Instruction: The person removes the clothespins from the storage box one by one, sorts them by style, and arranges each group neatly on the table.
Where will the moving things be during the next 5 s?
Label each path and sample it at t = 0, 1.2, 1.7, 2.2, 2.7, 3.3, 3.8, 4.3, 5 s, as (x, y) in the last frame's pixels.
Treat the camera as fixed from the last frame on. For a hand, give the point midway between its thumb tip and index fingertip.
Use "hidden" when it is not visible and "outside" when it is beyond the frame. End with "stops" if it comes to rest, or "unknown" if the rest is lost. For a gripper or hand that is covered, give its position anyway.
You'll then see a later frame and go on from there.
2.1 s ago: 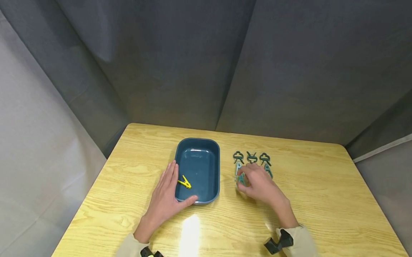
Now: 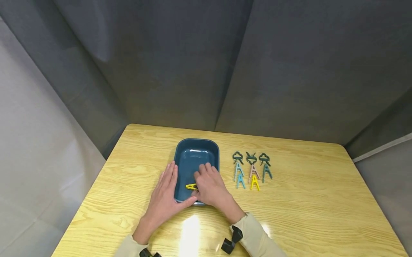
yellow clothespin: (191, 187) (194, 186) (194, 184) (194, 185) (194, 185) (194, 185) (194, 184) (194, 185) (200, 185)

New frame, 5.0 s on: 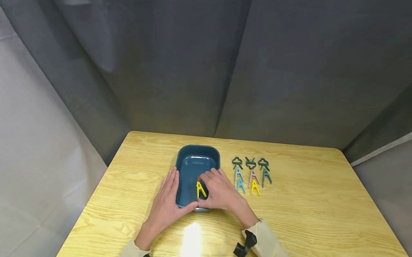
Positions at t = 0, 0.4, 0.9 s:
yellow clothespin: (200, 189) (207, 189) (218, 189)
right hand: (203, 190) (211, 188) (221, 188)

